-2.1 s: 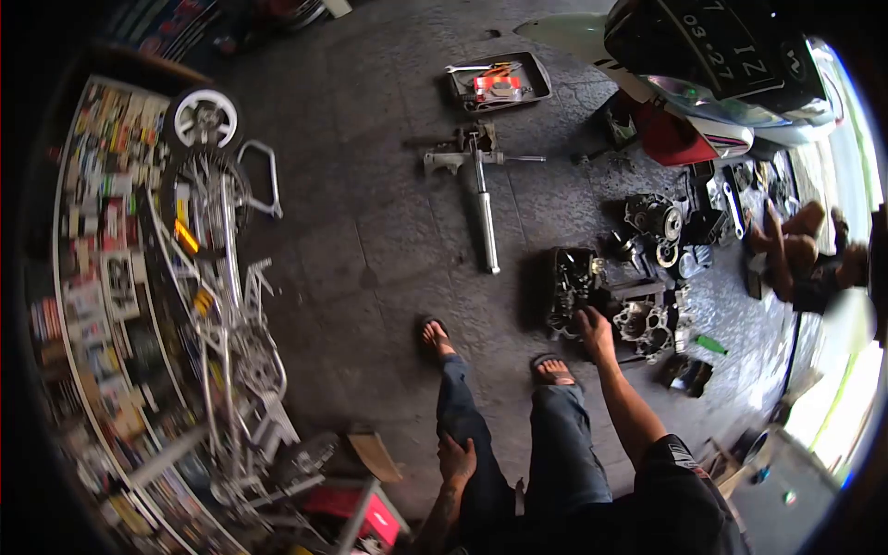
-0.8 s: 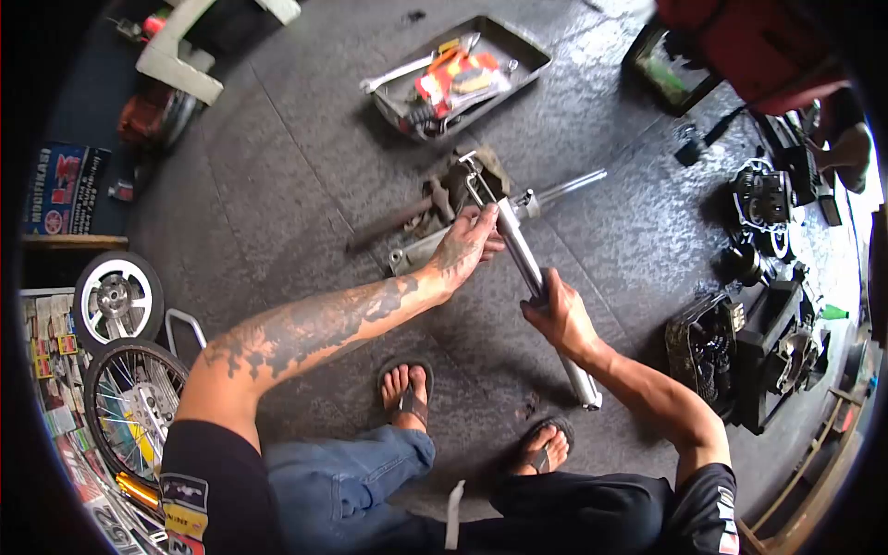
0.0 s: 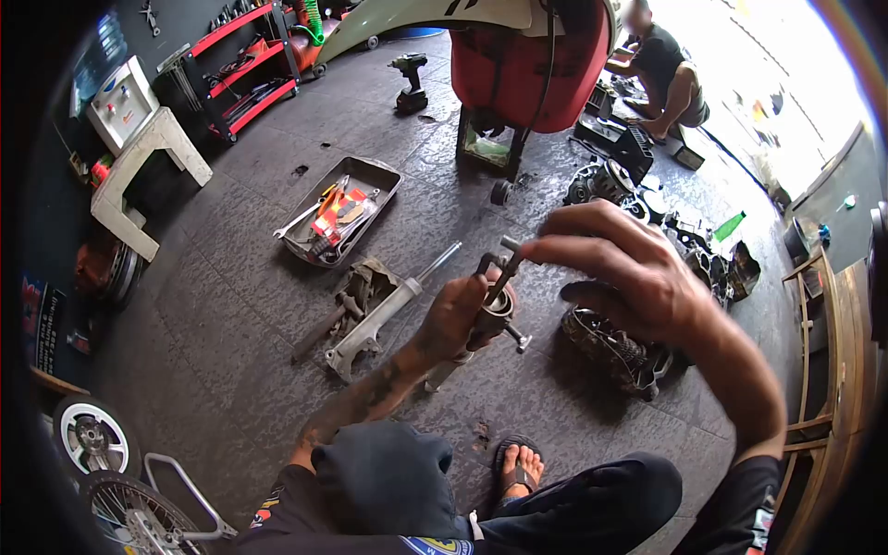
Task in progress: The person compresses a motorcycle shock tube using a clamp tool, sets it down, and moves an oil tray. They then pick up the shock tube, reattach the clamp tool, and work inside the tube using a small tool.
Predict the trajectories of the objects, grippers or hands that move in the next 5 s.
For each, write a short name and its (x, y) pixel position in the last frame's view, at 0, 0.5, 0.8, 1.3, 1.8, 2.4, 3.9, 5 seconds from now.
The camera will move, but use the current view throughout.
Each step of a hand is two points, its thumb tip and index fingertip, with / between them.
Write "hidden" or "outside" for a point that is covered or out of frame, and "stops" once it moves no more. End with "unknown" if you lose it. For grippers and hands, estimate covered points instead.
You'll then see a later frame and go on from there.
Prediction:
silver shock tube (fork leg): (469, 337) (432, 342) (439, 334) (452, 320) (450, 354) (418, 341) (445, 301) (425, 285)
T-handle clamp tool: (499, 284) (457, 298) (453, 289) (464, 286) (505, 320) (479, 280) (478, 227) (408, 218)
small yellow-handled pick: hidden hidden hidden hidden hidden hidden (334, 187) (457, 308)
left hand: (475, 272)/(510, 305) (444, 267)/(471, 338) (429, 258)/(471, 321) (413, 260)/(476, 297) (496, 366)/(496, 340) (477, 321)/(479, 288) (345, 193)/(336, 191) (464, 327)/(464, 296)
right hand: (562, 290)/(531, 246) (498, 300)/(458, 252) (458, 292)/(462, 247) (465, 282)/(485, 244) (485, 352)/(553, 282) (530, 303)/(517, 269) (522, 278)/(517, 269) (467, 312)/(474, 257)

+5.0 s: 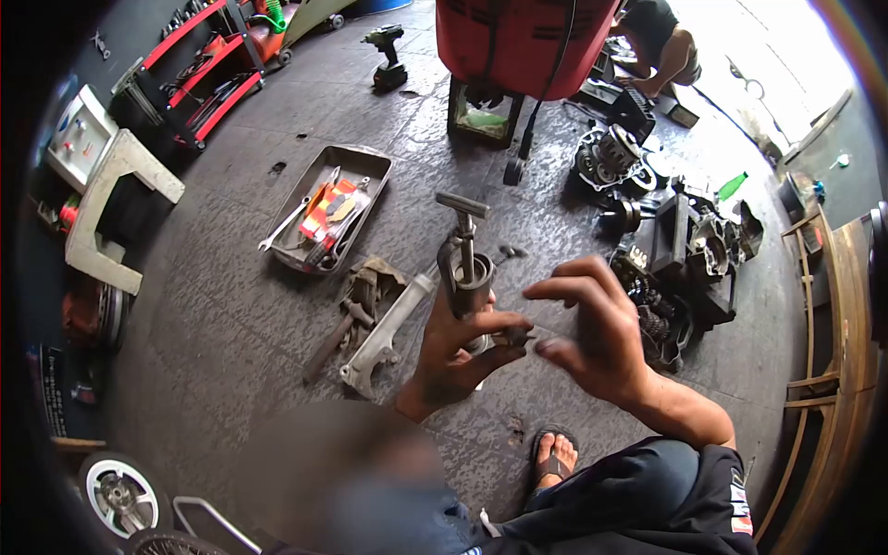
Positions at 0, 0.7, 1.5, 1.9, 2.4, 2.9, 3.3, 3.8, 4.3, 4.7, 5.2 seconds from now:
silver shock tube (fork leg): (472, 316) (508, 345) (521, 351) (521, 352) (519, 363) (524, 365) (520, 348) (530, 371) (536, 342) (541, 347) (552, 377)
T-handle clamp tool: (462, 253) (550, 303) (566, 326) (565, 329) (558, 343) (556, 356) (540, 322) (564, 356) (557, 319) (570, 322) (583, 355)
small yellow-handled pick: (511, 336) (619, 312) (593, 347) (586, 352) (582, 346) (584, 352) (568, 346) (574, 342) (580, 339) hidden hidden
left hand: (519, 355)/(518, 322) (520, 357)/(481, 305) (529, 369)/(509, 311) (527, 371)/(512, 313) (525, 392)/(519, 317) (524, 391)/(537, 330) (501, 358)/(530, 321) (505, 378)/(536, 361) (518, 350)/(537, 295) (524, 348)/(546, 299) (537, 369)/(588, 341)
right hand: (534, 349)/(541, 285) (622, 323)/(616, 287) (595, 363)/(583, 326) (589, 362)/(587, 339) (596, 358)/(601, 340) (595, 369)/(614, 354) (572, 362)/(599, 342) (602, 356)/(633, 355) (583, 363)/(614, 350) (613, 344)/(621, 327) (633, 352)/(631, 328)

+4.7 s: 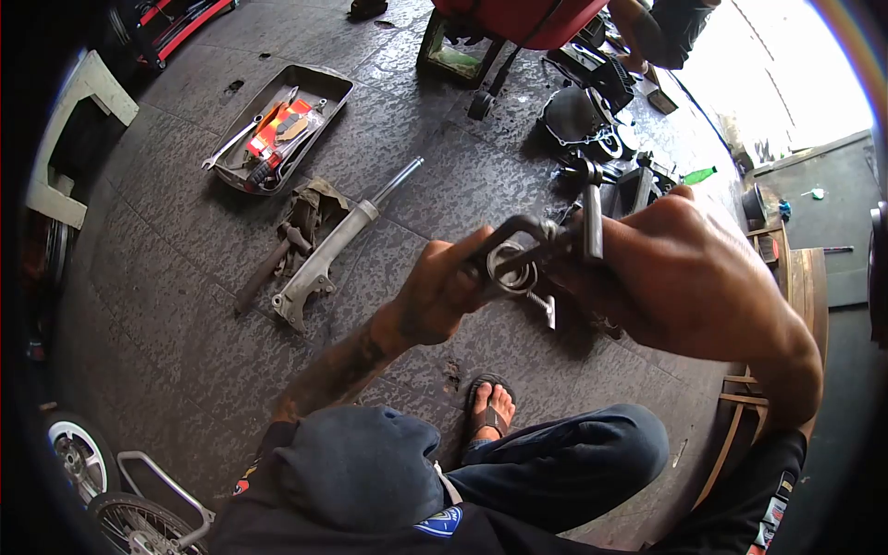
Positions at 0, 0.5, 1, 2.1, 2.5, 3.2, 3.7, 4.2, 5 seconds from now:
silver shock tube (fork leg): (499, 273) (511, 308) (520, 292) (502, 293) (509, 278) (529, 283) (502, 282) (504, 270) (493, 250)
T-handle clamp tool: (534, 250) (549, 287) (565, 271) (550, 273) (552, 249) (576, 262) (536, 264) (536, 248) (545, 232)
left hand: (480, 272)/(509, 221) (497, 294)/(552, 274) (506, 295)/(548, 260) (487, 296)/(527, 247) (493, 271)/(536, 240) (519, 279)/(552, 269) (483, 295)/(510, 268) (480, 277)/(516, 225) (528, 276)/(490, 226)
right hand: (589, 273)/(600, 255) (612, 286)/(609, 260) (605, 291)/(618, 278) (602, 287)/(595, 261) (578, 255)/(596, 236) (608, 269)/(604, 243) (615, 283)/(599, 234) (606, 280)/(599, 250) (580, 275)/(586, 238)

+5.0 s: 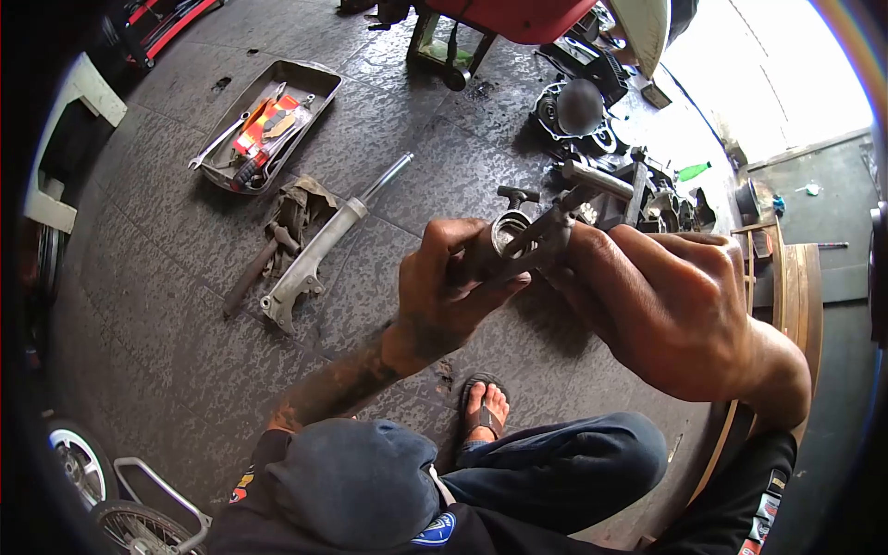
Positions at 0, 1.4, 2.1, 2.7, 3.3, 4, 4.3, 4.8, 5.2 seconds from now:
silver shock tube (fork leg): (486, 253) (499, 315) (489, 260) (480, 273) (473, 262) (463, 282) (478, 266) (459, 283) (268, 328)
T-handle clamp tool: (541, 233) (562, 310) (520, 232) (505, 245) (499, 233) (493, 252) (509, 235) (520, 243) (279, 308)
small yellow-handled pick: hidden hidden (579, 261) (562, 273) (530, 255) (568, 260) (576, 244) (591, 252) (405, 218)
left hand: (523, 280)/(483, 228) (542, 354)/(535, 291) (501, 283)/(494, 240) (439, 248)/(503, 253) (437, 222)/(488, 261) (441, 218)/(485, 244) (460, 211)/(513, 240) (445, 289)/(487, 228) (246, 354)/(323, 291)
right hand: (580, 281)/(587, 243) (624, 296)/(597, 262) (596, 283)/(582, 230) (580, 300)/(564, 266) (567, 285)/(555, 255) (540, 279)/(558, 245) (550, 265)/(563, 234) (588, 262)/(590, 230) (410, 229)/(402, 215)

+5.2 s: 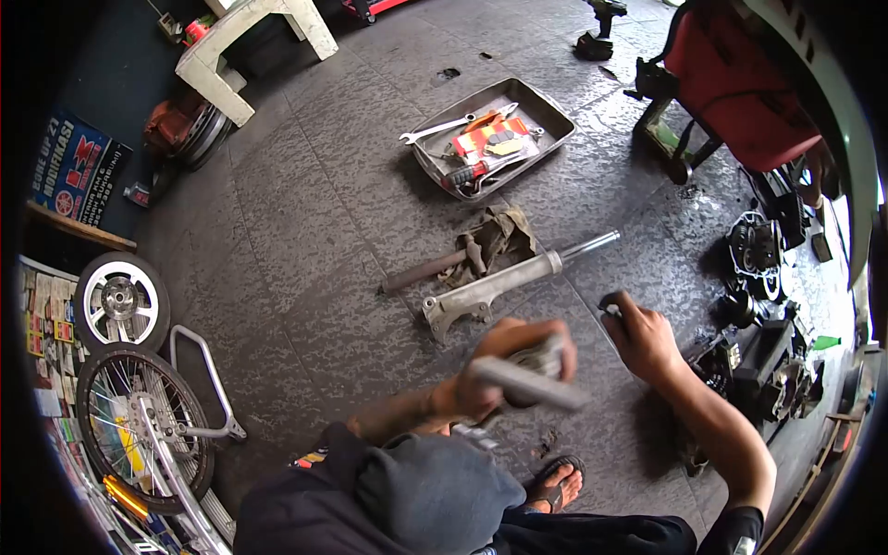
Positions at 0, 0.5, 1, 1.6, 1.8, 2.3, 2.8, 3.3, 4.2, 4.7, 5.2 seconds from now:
silver shock tube (fork leg): (506, 388) (457, 291) (436, 274) (431, 280) (456, 297) (666, 383) (700, 432) (690, 430) (673, 433) stops
T-handle clamp tool: (527, 377) (341, 316) (337, 304) (334, 312) (372, 309) (679, 365) (723, 423) (725, 423) (731, 434) stops
yellow-handled flat screwdriver: hidden hidden hidden (457, 136) (493, 146) (765, 385) (760, 475) (761, 474) (753, 492) (756, 489) (759, 488)
left hand: (486, 411)/(564, 375) (320, 301)/(412, 336) (376, 289)/(404, 323) (354, 300)/(410, 325) (382, 323)/(444, 323) (673, 404)/(678, 354) (702, 458)/(712, 404) (697, 462)/(712, 411) stops
right hand: (612, 322)/(610, 304) (501, 176)/(495, 167) (445, 152)/(445, 149) (455, 140)/(454, 134) (492, 131)/(485, 131) (760, 411)/(779, 384) (769, 510)/(776, 483) (764, 500)/(766, 477) (760, 520)/(759, 481) (764, 516)/(761, 483) (766, 511)/(761, 478)

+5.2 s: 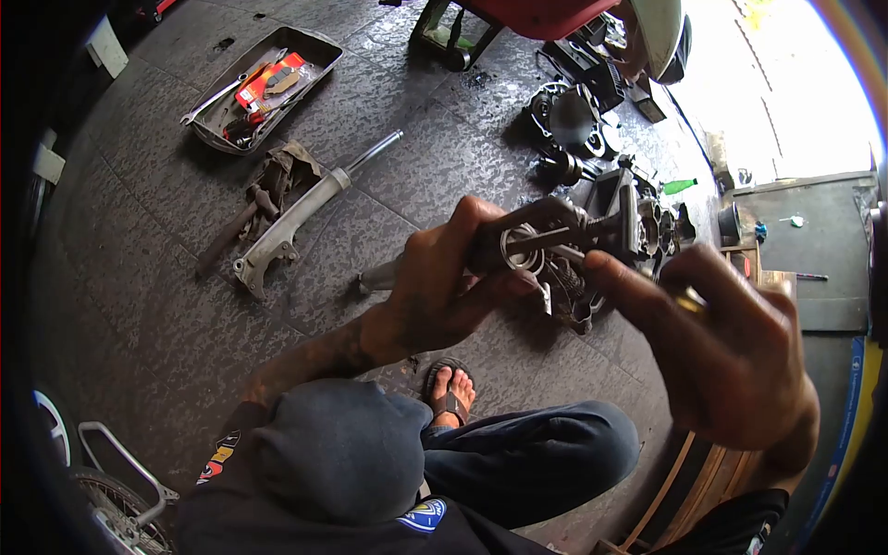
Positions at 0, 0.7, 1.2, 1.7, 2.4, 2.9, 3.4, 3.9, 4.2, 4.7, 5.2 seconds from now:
silver shock tube (fork leg): (465, 259) (445, 289) (445, 312) (440, 306) (437, 287) (419, 277) (430, 286) (408, 271) (412, 273) (412, 276) (429, 286)
T-handle clamp tool: (551, 233) (550, 286) (563, 335) (552, 326) (557, 284) (531, 264) (546, 290) (530, 267) (535, 271) (538, 276) (559, 289)
yellow-handled flat screwdriver: (624, 275) (610, 281) (616, 337) (609, 333) (604, 309) (608, 288) (589, 289) (573, 289) (576, 293) (585, 297) (592, 296)
left hand: (535, 286)/(508, 220) (526, 334)/(508, 270) (539, 346)/(521, 313) (497, 285)/(507, 299) (490, 258)/(503, 268) (454, 228)/(479, 245) (481, 247)/(501, 272) (449, 234)/(481, 254) (455, 241)/(478, 257) (465, 241)/(485, 256) (494, 249)/(508, 275)
right hand: (663, 306)/(612, 256) (674, 307)/(625, 266) (668, 374)/(632, 337) (651, 385)/(615, 348) (656, 356)/(611, 308) (649, 309)/(597, 261) (664, 353)/(623, 315) (636, 334)/(585, 281) (640, 331)/(589, 287) (652, 340)/(605, 287) (680, 353)/(644, 317)

